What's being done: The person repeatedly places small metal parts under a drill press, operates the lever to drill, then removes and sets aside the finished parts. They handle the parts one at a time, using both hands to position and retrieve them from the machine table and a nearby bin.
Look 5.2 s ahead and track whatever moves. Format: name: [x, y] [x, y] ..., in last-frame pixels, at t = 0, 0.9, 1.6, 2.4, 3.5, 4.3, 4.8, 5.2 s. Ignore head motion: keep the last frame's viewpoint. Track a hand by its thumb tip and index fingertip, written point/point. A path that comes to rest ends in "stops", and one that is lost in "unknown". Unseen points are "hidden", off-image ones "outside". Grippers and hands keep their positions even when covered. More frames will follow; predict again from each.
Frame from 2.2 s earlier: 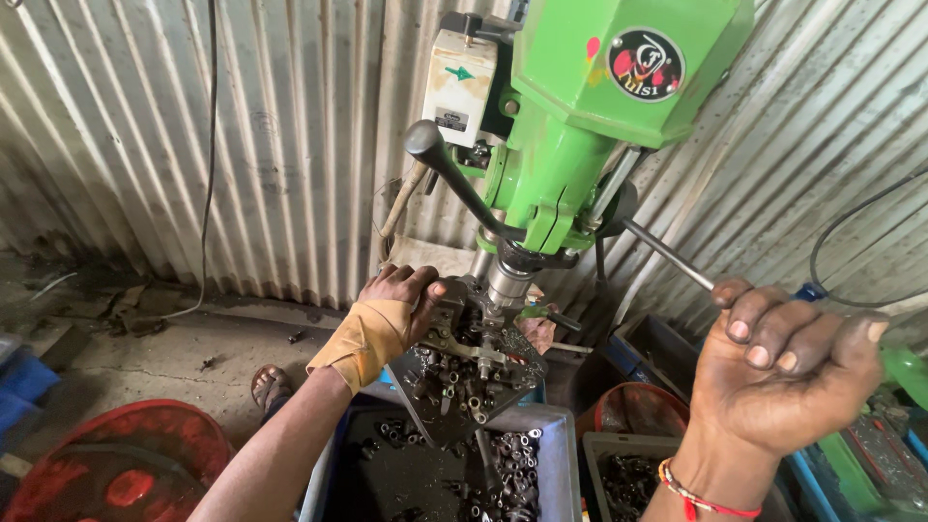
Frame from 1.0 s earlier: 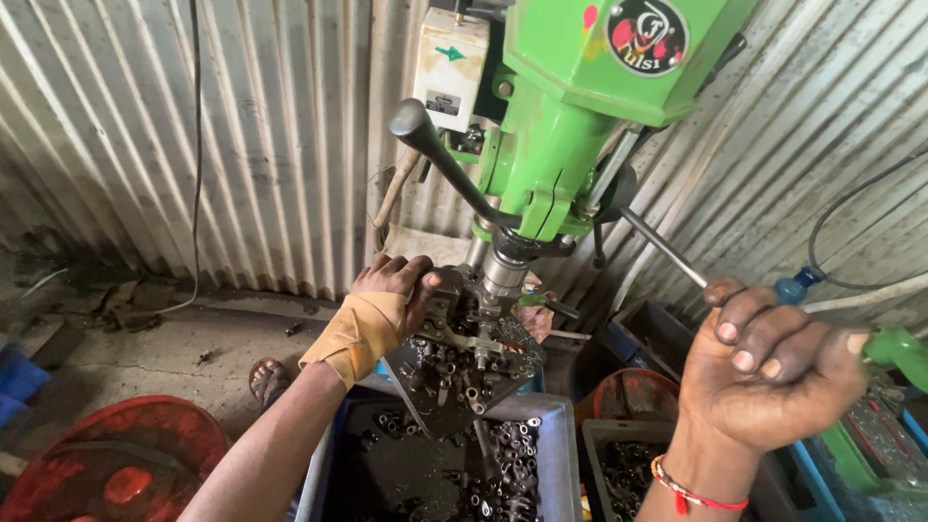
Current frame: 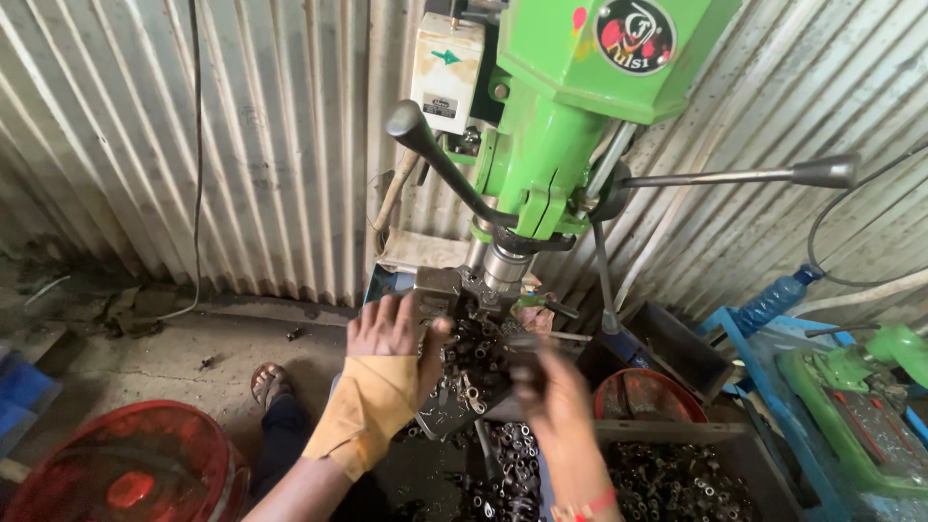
drill press feed lever: [725, 178] [725, 178] [725, 178] [669, 228] [656, 236] [645, 259] [710, 180] [710, 180]
metal toggle clamp: [429, 336] hidden [433, 331] [442, 332] [447, 327] [439, 334] [421, 337] [417, 337]
small dark metal part: [525, 376] [483, 334] [487, 321] [487, 321] [487, 321] [487, 321] [480, 320] [476, 325]
left hand: [440, 324]/[413, 293] [452, 328]/[422, 290] [434, 278]/[425, 269] [441, 274]/[430, 270] [444, 271]/[434, 266] [429, 281]/[414, 265] [401, 335]/[379, 351] [395, 334]/[374, 351]
right hand: [551, 348]/[540, 346] [506, 340]/[498, 331] [866, 171]/[814, 197] [884, 282]/[778, 331] [846, 315]/[744, 346] [765, 353]/[709, 353] [496, 317]/[490, 316] [496, 326]/[490, 326]

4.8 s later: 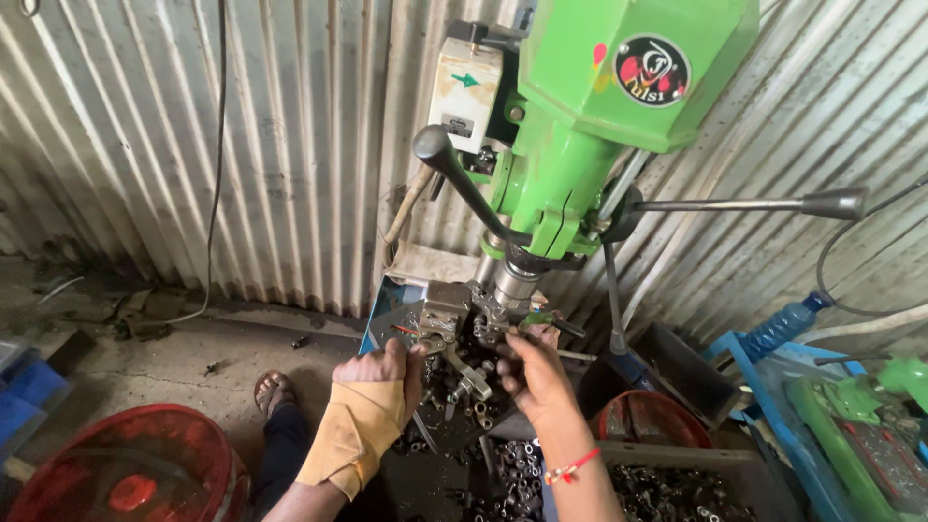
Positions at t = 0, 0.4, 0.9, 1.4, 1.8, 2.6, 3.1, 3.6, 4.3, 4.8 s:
drill press feed lever: [732, 204] [732, 204] [732, 204] [732, 204] [732, 204] [732, 204] [732, 204] [633, 237] [674, 226] [668, 228]
metal toggle clamp: [441, 351] [436, 351] [438, 354] [435, 355] [431, 354] [431, 352] [432, 356] [438, 344] [489, 309] [486, 307]
small dark metal part: [496, 336] [492, 341] [556, 408] hidden hidden hidden hidden hidden hidden hidden
small dark metal part: hidden hidden hidden hidden [496, 390] [482, 337] hidden hidden hidden [521, 298]
left hand: [421, 348]/[399, 363] [415, 347]/[394, 363] [414, 352]/[392, 367] [412, 354]/[388, 369] [410, 351]/[386, 370] [410, 354]/[387, 369] [443, 291]/[427, 268] [505, 303]/[490, 290] [491, 262]/[476, 259] [489, 261]/[475, 256]
right hand: [513, 334]/[506, 332] [512, 343]/[506, 342] [585, 408]/[566, 397] [461, 432]/[482, 413] [509, 378]/[503, 374] [495, 343]/[492, 337] [651, 331]/[658, 323] [853, 241]/[751, 286] [828, 260]/[749, 298] [807, 276]/[734, 312]

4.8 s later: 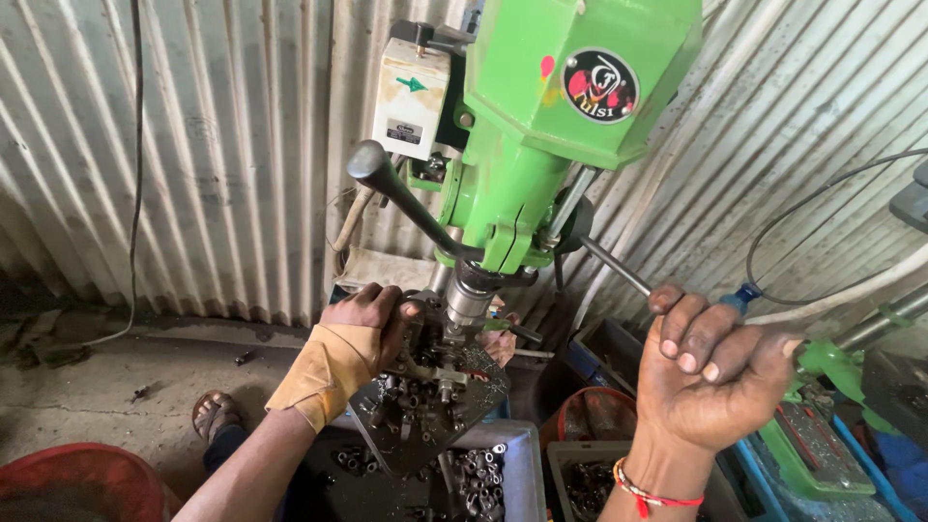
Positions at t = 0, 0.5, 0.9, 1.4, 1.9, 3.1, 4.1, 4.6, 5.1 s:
drill press feed lever: [621, 268] hidden hidden hidden [690, 196] [690, 196] [690, 196] [653, 231] [650, 242]
metal toggle clamp: [409, 365] hidden hidden hidden [424, 347] [421, 348] [438, 333] [445, 338] [450, 340]
small dark metal part: [452, 352] hidden hidden hidden [472, 327] hidden hidden hidden hidden
small dark metal part: hidden hidden hidden hidden hidden [503, 445] [483, 326] stops
left hand: [411, 309]/[395, 301] [617, 363]/[592, 349] [653, 348]/[629, 340] [443, 301]/[422, 306] [417, 367]/[394, 379] [417, 358]/[395, 371] [424, 279]/[409, 269] [434, 286]/[426, 272] [436, 286]/[429, 272]
right hand: [796, 348]/[706, 388] [842, 413]/[749, 444] [747, 377]/[705, 389] [665, 357]/[652, 317] [487, 329]/[478, 328] [502, 438]/[504, 420] [735, 246]/[709, 251] [846, 262]/[752, 303] [832, 289]/[741, 325]

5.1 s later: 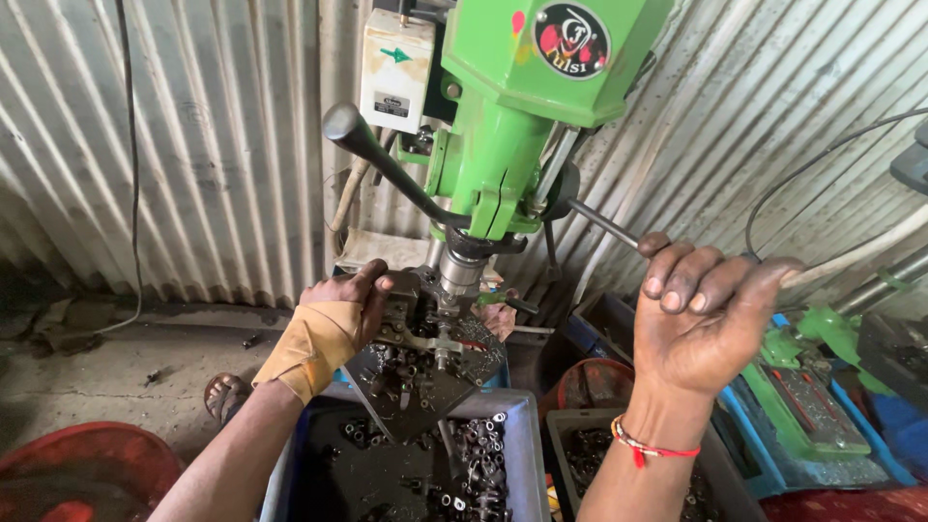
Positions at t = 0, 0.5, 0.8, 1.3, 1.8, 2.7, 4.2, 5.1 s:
drill press feed lever: [609, 228] [608, 228] [608, 229] [603, 233] [662, 172] stops
small dark metal part: hidden hidden hidden hidden hidden [467, 362] [440, 313] [447, 313]
left hand: [386, 281]/[382, 266] [391, 276]/[385, 262] [392, 275]/[386, 261] [391, 277]/[385, 262] [369, 343]/[350, 345] [374, 346]/[354, 358] [373, 344]/[354, 354] [363, 323]/[346, 328]
right hand: [801, 279]/[701, 320] [780, 288]/[689, 327] [774, 295]/[685, 332] [753, 307]/[671, 339] [504, 339]/[491, 333] [460, 362]/[471, 348] [446, 323]/[454, 319] [467, 313]/[482, 310]

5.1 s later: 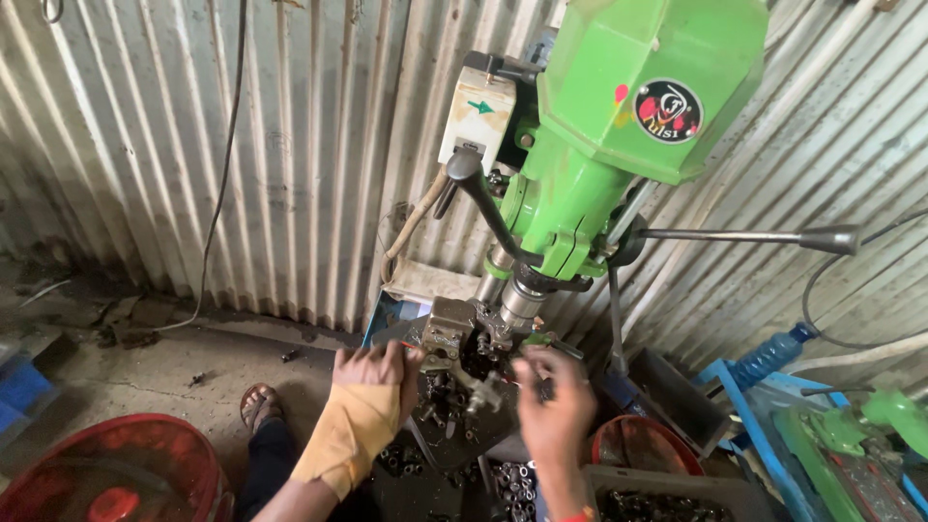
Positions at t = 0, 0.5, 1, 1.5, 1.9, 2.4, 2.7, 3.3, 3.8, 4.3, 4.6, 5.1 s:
drill press feed lever: [734, 236] [712, 237] [683, 272] [676, 277] [672, 280] [670, 283] [657, 301] [731, 237] stops
small dark metal part: hidden hidden hidden hidden hidden hidden hidden hidden hidden [485, 379] [490, 358] [491, 358]
left hand: [420, 355]/[403, 358] [465, 314]/[452, 307] [468, 307]/[455, 305] [470, 305]/[458, 303] [471, 303]/[459, 302] [469, 304]/[457, 303] [466, 306]/[451, 302] [416, 388]/[395, 391] [413, 382]/[393, 392] [412, 381]/[391, 390] [412, 377]/[391, 388] [445, 315]/[435, 300]
right hand: [524, 357]/[539, 355] [914, 217]/[839, 244] [901, 341]/[792, 376] [886, 361]/[774, 387] [866, 367]/[761, 394] [861, 375]/[752, 402] [812, 392]/[724, 416] [510, 360]/[503, 359] [475, 438]/[492, 430] [492, 391]/[495, 376] [489, 364]/[500, 356] [907, 233]/[855, 239]

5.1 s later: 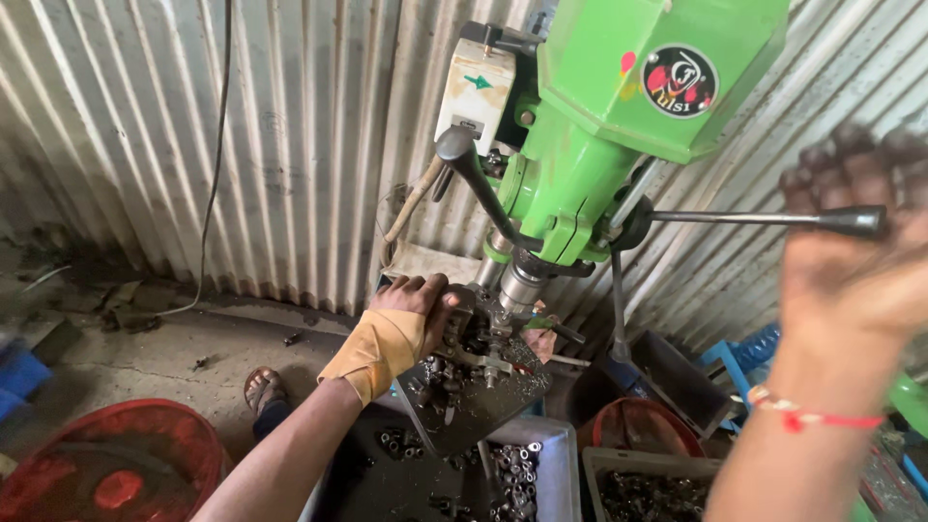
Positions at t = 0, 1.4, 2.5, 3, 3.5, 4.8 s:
drill press feed lever: [751, 219] [691, 273] [672, 290] [745, 219] stops
small dark metal part: [497, 342] [497, 342] [497, 342] [492, 350] [591, 415] hidden
left hand: [453, 298]/[442, 283] [459, 292]/[449, 284] [458, 295]/[445, 289] [427, 380]/[403, 382] [421, 377]/[400, 378] [443, 305]/[430, 279]
right hand: outside/[880, 219] [917, 370]/[801, 396] [861, 400]/[759, 418] [528, 349]/[515, 346] [622, 410]/[586, 393] [862, 268]/[803, 270]

